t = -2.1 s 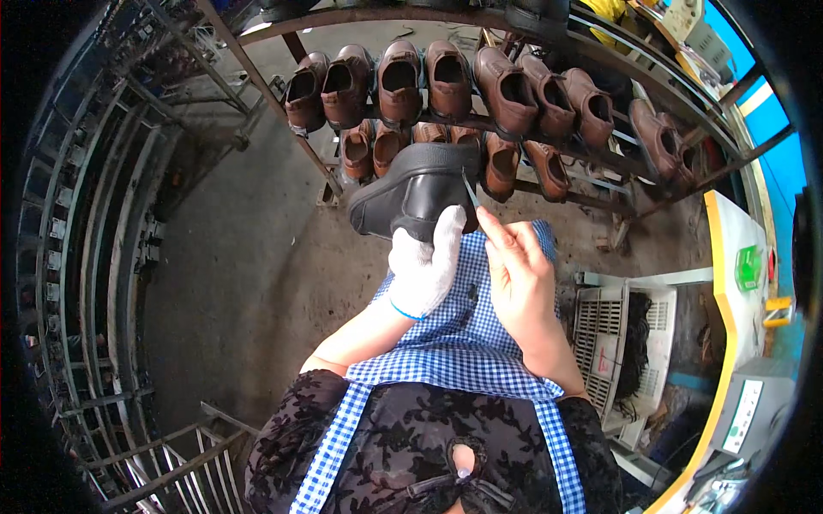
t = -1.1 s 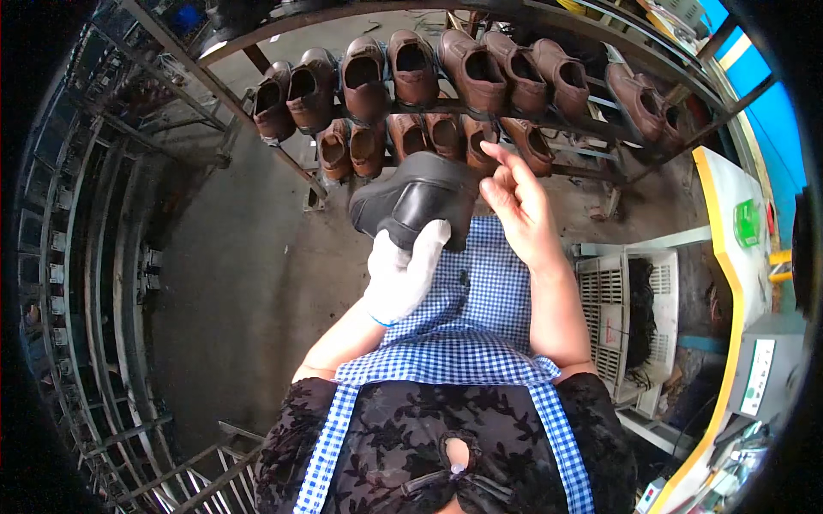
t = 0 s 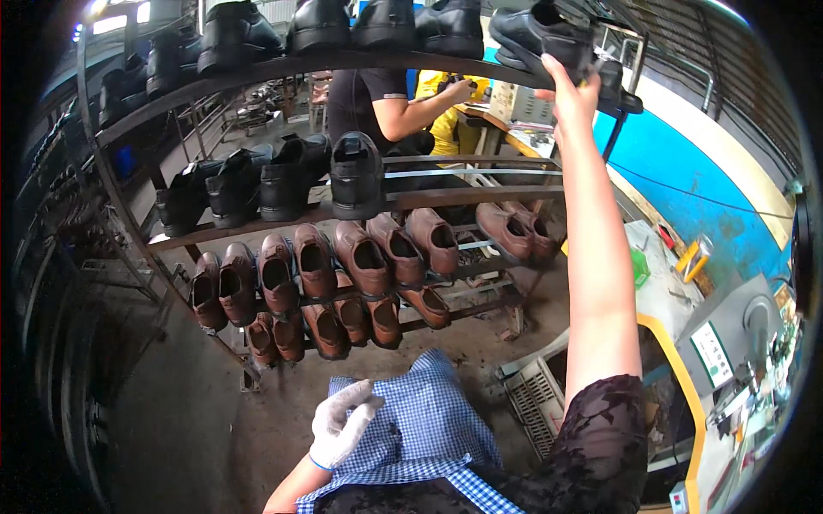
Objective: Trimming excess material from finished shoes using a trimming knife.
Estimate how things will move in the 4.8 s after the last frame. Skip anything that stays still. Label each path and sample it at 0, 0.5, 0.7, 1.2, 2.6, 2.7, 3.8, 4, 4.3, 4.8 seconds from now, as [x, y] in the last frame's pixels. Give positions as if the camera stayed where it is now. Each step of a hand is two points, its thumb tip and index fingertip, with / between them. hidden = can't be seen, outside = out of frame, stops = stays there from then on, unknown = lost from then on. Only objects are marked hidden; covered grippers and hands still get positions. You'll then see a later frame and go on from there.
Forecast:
black leather shoe: [450, 28] [450, 28] [463, 26] [354, 339] hidden hidden [402, 448] [403, 447] [400, 431] [423, 415]
yellow-handled trimming knife: hidden hidden hidden [448, 426] [389, 380] [391, 379] [453, 405] [521, 375] [596, 330] [662, 277]
left hand: [364, 410]/[363, 388] [331, 400]/[329, 385] [345, 396]/[344, 380] [294, 322]/[294, 293] unknown
right hand: [543, 59]/[570, 63] [471, 5]/outside [470, 12]/[487, 1] [445, 407]/[446, 400] [401, 384]/[391, 373] [403, 385]/[394, 374] [447, 409]/[452, 397] [446, 402]/[448, 395] [512, 351]/[510, 351] [644, 270]/[648, 272]

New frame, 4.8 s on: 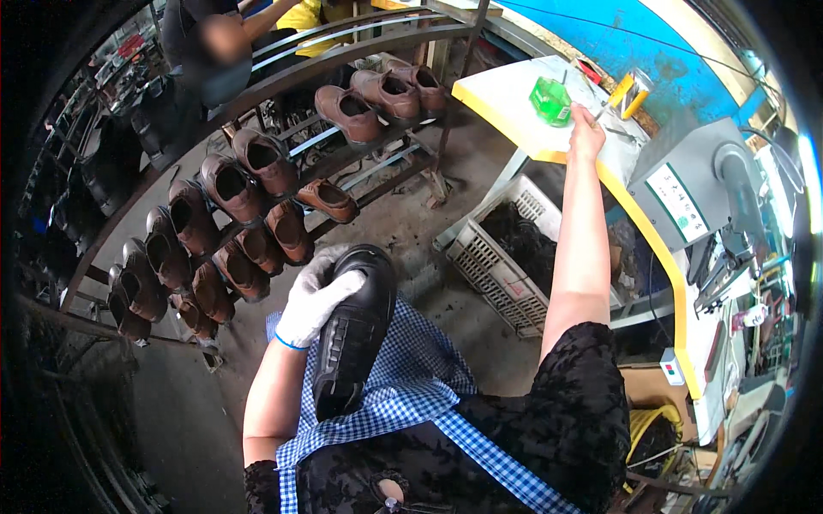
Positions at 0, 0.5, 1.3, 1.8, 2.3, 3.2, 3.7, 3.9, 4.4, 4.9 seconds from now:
black leather shoe: [354, 328] [369, 317] [362, 330] [350, 325] [327, 324] [324, 364] stops
yellow-handled trimming knife: [599, 113] [622, 136] [492, 172] hidden hidden [348, 283] [347, 282] [354, 270] [352, 286] [350, 309]
thin flat metal strip: [566, 105] [572, 105] [402, 213] [572, 92] [574, 113] hidden hidden hidden hidden hidden
left hand: [360, 277]/[354, 251] [381, 248]/[380, 232] [367, 252]/[365, 243] [345, 250]/[345, 233] [317, 264]/[310, 235] [334, 317]/[321, 277] [343, 324]/[315, 282] [343, 329]/[320, 286] [337, 341]/[330, 297] [329, 337]/[330, 301]
right hand: [574, 106]/[580, 109] [599, 124]/[596, 121] [452, 183]/[443, 181] [600, 102]/[596, 102] [476, 139]/[467, 131] [356, 288]/[347, 277] [355, 286]/[351, 276] [359, 280]/[355, 273] [363, 295]/[356, 294] [359, 311]/[353, 300]

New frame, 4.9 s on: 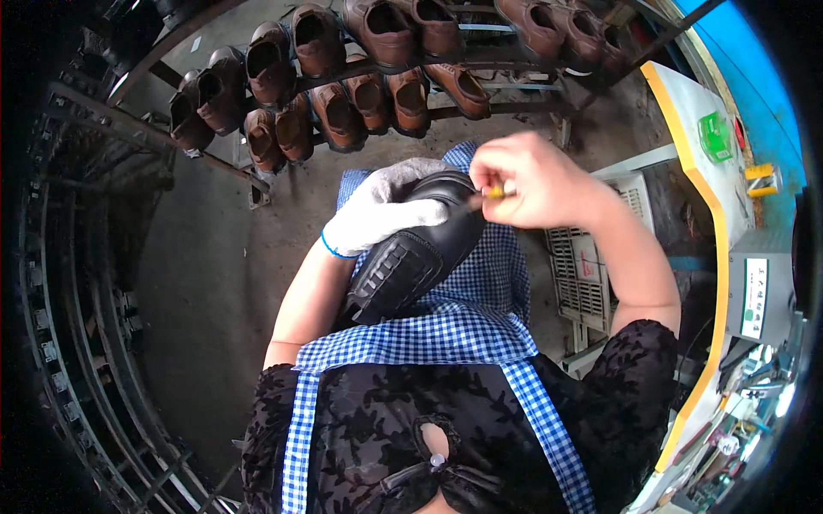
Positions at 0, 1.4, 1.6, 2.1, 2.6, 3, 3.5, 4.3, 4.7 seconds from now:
black leather shoe: [414, 247] [368, 224] [368, 227] [373, 232] [385, 244] [348, 214] [378, 174] [378, 167] [378, 161]
yellow-handled trimming knife: [481, 198] [429, 174] [428, 166] [437, 176] [419, 163] hidden hidden hidden hidden
left hand: [447, 215]/[456, 179] [345, 183]/[338, 131] [353, 191]/[340, 136] [367, 203]/[351, 149] [391, 219]/[376, 162] [286, 171]/[296, 138] [288, 165]/[303, 148] [318, 186]/[342, 175] [285, 162]/[304, 148]
right hand: [488, 205]/[491, 190] [468, 201]/[449, 180] [470, 190]/[436, 169] [485, 203]/[450, 180] [457, 181]/[429, 160] [459, 227]/[465, 192] [437, 236]/[456, 148] [403, 206]/[418, 125] [430, 217]/[451, 128]

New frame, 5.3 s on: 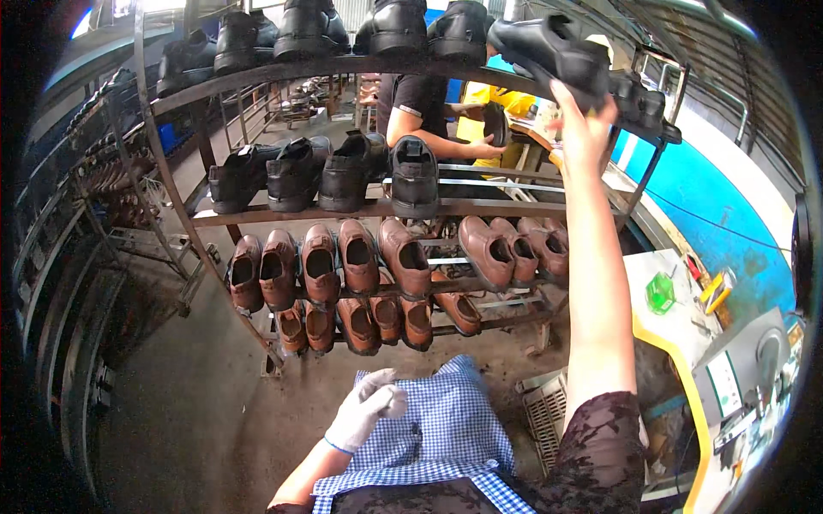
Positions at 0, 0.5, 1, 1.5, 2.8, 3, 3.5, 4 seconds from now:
black leather shoe: [553, 58] [517, 44] [517, 44] hidden hidden hidden hidden hidden
black leather shoe: [459, 33] [459, 33] [466, 61] [440, 416] [390, 396] [389, 398] [391, 407] [413, 400]
yellow-handled trimming knife: hidden hidden hidden [439, 370] [425, 362] [425, 362] [426, 363] [433, 358]
left hand: [385, 388]/[390, 375] [357, 405]/[358, 396] [359, 395]/[365, 386] [427, 427]/[425, 395] [419, 405]/[414, 385] [418, 402]/[417, 385] [415, 401]/[415, 389] [411, 395]/[420, 395]
right hand: [550, 87]/[588, 88] [530, 51]/[550, 58] [484, 41]/[499, 35] [419, 388]/[424, 380] [417, 381]/[426, 359] [418, 378]/[425, 360] [415, 373]/[429, 371] [417, 371]/[434, 372]

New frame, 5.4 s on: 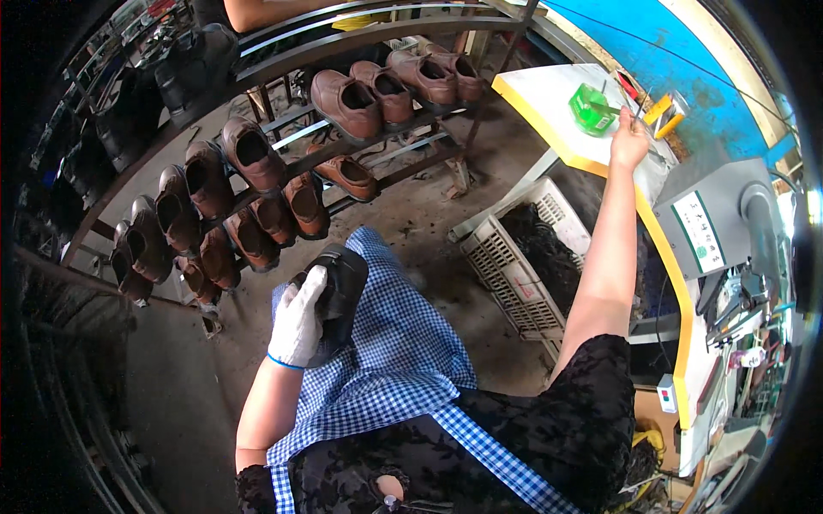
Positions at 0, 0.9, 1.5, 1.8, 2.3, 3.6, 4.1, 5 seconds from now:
black leather shoe: [334, 298] [365, 276] [362, 279] [361, 281] [361, 273] [332, 314] [329, 319] [328, 311]
yellow-handled trimming knife: [642, 108] [568, 159] [476, 220] [422, 312] [486, 246] [349, 281] [357, 265] [362, 239]
thin flat metal strip: [607, 109] [422, 227] [406, 244] [380, 270] [407, 241] hidden hidden hidden
left hand: [317, 269]/[330, 269] [365, 265]/[375, 262] [367, 264]/[378, 263] [368, 267]/[378, 267] [364, 258]/[374, 254] [335, 308]/[355, 301] [347, 303]/[367, 298] [352, 303]/[365, 313]
right hand: [620, 110]/[618, 114] [465, 209]/[450, 211] [445, 234]/[438, 228] [406, 301]/[398, 281] [455, 254]/[448, 240] [356, 288]/[342, 280] [362, 285]/[367, 271] [359, 271]/[365, 269]

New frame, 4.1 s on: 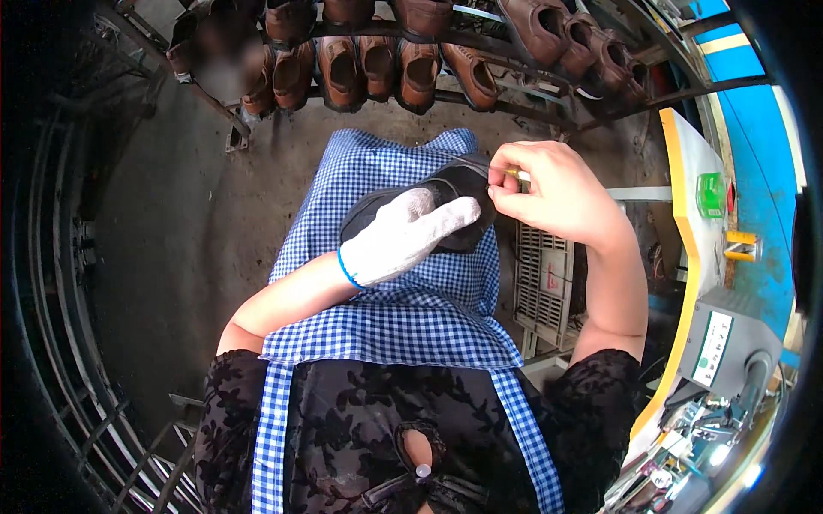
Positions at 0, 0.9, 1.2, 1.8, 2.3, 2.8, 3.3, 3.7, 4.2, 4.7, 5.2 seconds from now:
black leather shoe: [424, 206] [422, 196] [419, 195] [419, 196] [419, 195] [434, 196] [436, 189] [416, 160] [384, 138] [354, 120] [395, 128]
yellow-handled trimming knife: [502, 171] [517, 150] [522, 151] [532, 160] [531, 161] [506, 169] [486, 159] [496, 170] [460, 153] [435, 126] [512, 94]
left hand: [470, 203]/[471, 207] [463, 204]/[456, 220] [458, 199]/[457, 206] [468, 201]/[455, 222] [460, 195]/[454, 214] [451, 199]/[461, 188] [444, 188]/[454, 175] [412, 162]/[428, 143] [411, 164]/[410, 137] [413, 147]/[413, 122] [426, 158]/[432, 123]
right hand: [497, 194]/[505, 184] [494, 177]/[497, 179] [491, 174]/[494, 176] [498, 175]/[502, 175] [497, 172]/[501, 173] [495, 182]/[504, 170] [490, 167]/[504, 158] [505, 195]/[510, 160] [477, 198]/[472, 166] [443, 179]/[443, 140] [500, 136]/[508, 104]

